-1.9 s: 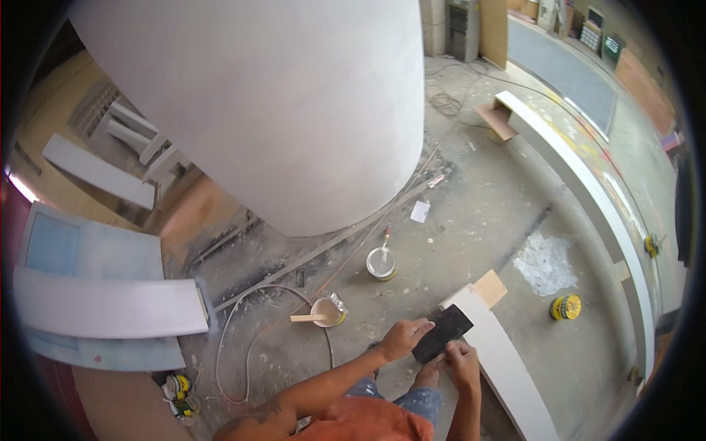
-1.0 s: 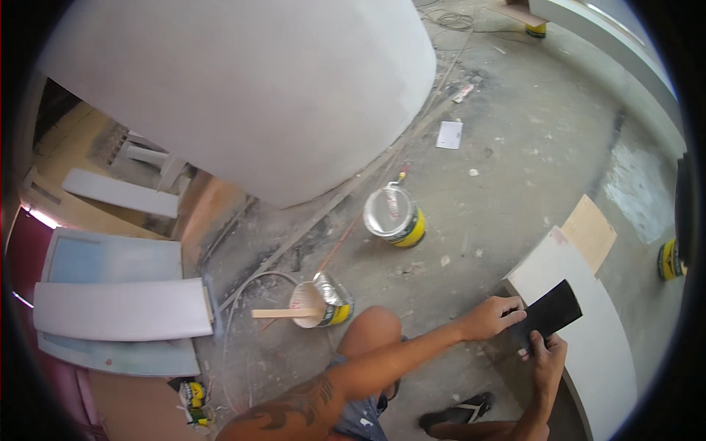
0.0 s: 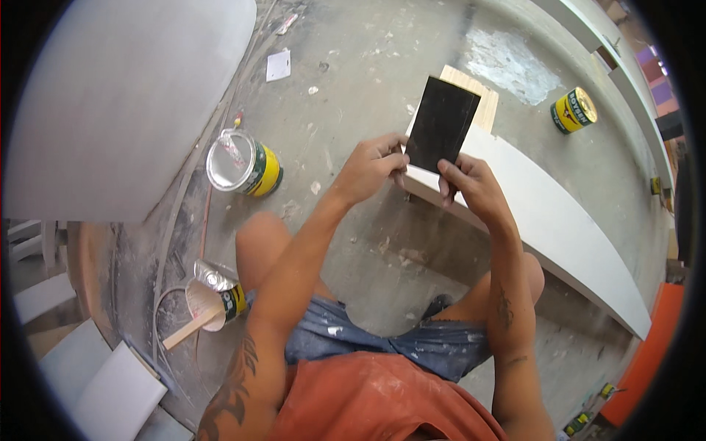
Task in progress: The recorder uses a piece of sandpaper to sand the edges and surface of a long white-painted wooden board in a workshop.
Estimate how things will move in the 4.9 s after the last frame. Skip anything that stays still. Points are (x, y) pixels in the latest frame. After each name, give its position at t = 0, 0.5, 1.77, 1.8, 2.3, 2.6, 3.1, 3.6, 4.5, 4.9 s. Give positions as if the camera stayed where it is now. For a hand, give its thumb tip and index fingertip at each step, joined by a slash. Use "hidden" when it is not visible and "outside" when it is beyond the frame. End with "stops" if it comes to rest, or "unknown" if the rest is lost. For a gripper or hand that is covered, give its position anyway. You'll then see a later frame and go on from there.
black sandpaper sheet: (441, 125) (435, 116) (404, 144) (402, 152) (397, 165) (422, 111) (423, 112) (415, 127) (412, 114) (408, 131)
left hand: (406, 157)/(411, 149) (401, 140)/(397, 148) (408, 157)/(401, 135) (407, 163)/(401, 141) (413, 170)/(406, 144) (432, 129)/(422, 108) (431, 122)/(424, 106) (422, 133)/(418, 119) (413, 112)/(420, 115) (409, 133)/(411, 130)
right hand: (441, 161)/(444, 180) (432, 152)/(431, 167) (474, 146)/(489, 131) (474, 146)/(488, 131) unknown

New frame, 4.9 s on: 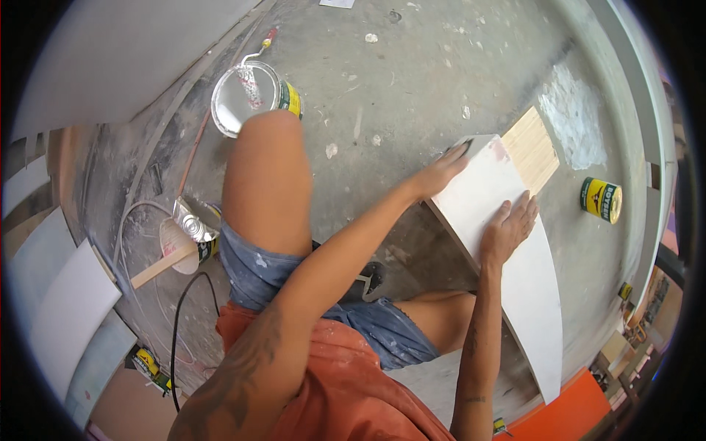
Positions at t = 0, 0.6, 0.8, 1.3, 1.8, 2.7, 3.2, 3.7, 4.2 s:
black sandpaper sheet: (460, 150) (461, 138) (429, 181) (433, 180) (443, 173) (434, 180) (432, 178) (440, 161) (430, 171)
left hand: (461, 157)/(462, 146) (468, 153)/(470, 142) (437, 193)/(437, 175) (440, 187)/(440, 172) (451, 180)/(453, 166) (441, 190)/(442, 176) (437, 182)/(434, 170) (439, 171)/(438, 162) (438, 180)/(435, 170)

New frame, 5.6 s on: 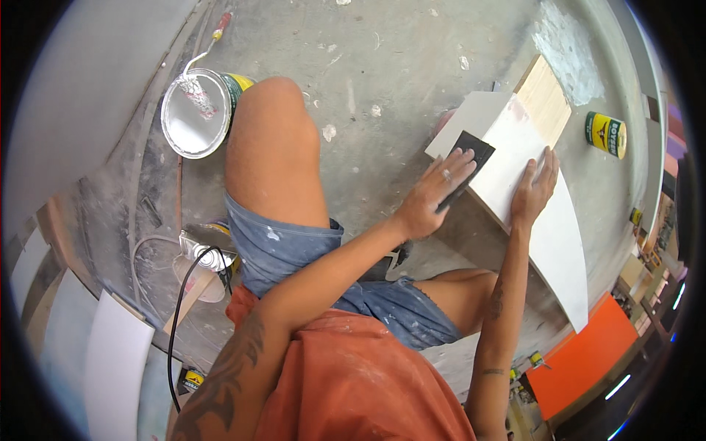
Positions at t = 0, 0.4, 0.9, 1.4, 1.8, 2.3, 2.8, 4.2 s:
black sandpaper sheet: (464, 165) (439, 146) (462, 155) (440, 139) (455, 142) (452, 143) (470, 113) (503, 101)
left hand: (438, 189)/(465, 157) (432, 182)/(450, 141) (435, 177)/(453, 138) (432, 177)/(447, 136) (433, 180)/(451, 138) (435, 177)/(455, 138) (476, 137)/(473, 111) (509, 129)/(501, 94)

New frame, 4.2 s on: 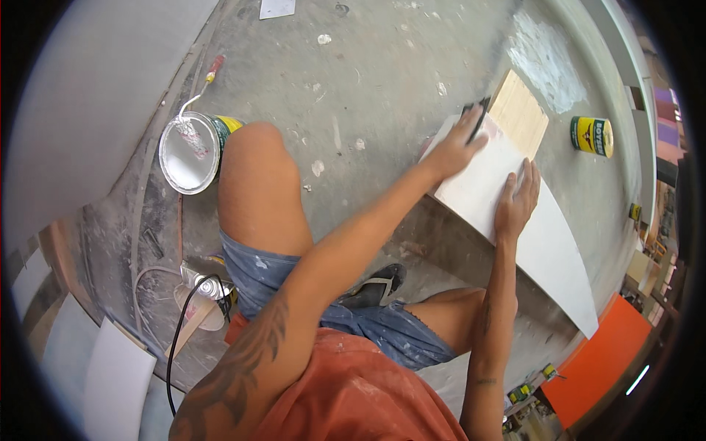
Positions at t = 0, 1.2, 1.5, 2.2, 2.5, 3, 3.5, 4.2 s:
black sandpaper sheet: (475, 121) (460, 142) (465, 126) (448, 120) (433, 149) (427, 160) (422, 161) (442, 123)
left hand: (482, 148)/(473, 114) (469, 165)/(460, 132) (462, 151)/(457, 129) (450, 134)/(445, 122) (436, 165)/(431, 148) (432, 171)/(426, 155) (420, 174)/(419, 158) (437, 137)/(435, 126)

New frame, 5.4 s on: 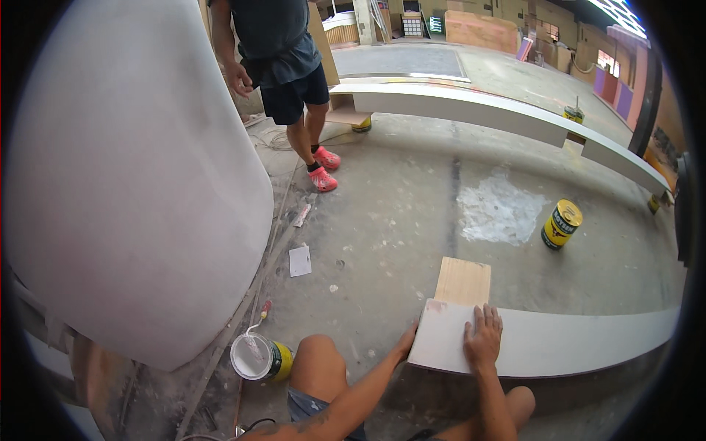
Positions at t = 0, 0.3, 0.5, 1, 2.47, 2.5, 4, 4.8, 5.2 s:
black sandpaper sheet: hidden hidden hidden hidden hidden hidden (433, 294) (418, 343) (431, 289)
left hand: (417, 324)/(430, 328) (403, 357)/(409, 357) (409, 343)/(418, 347) (415, 339)/(421, 343) (426, 340)/(418, 321) (429, 331)/(421, 311) (446, 320)/(441, 296) (431, 361)/(430, 337) (442, 309)/(434, 287)

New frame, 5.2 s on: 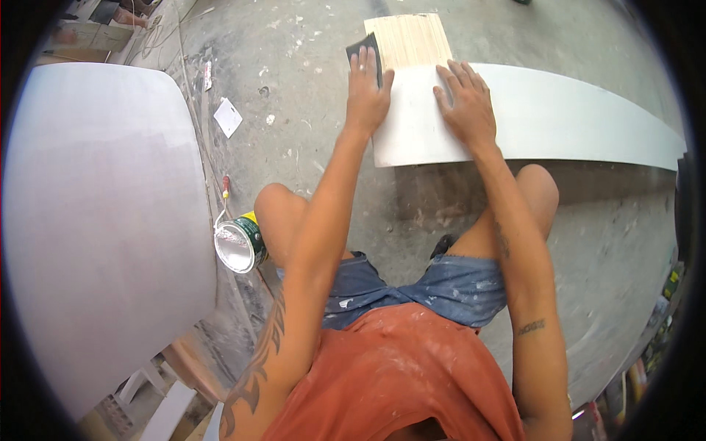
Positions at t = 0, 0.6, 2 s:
black sandpaper sheet: (365, 63) (366, 75) (379, 173)
left hand: (393, 83)/(369, 59) (398, 98)/(373, 72) (401, 180)/(377, 155)

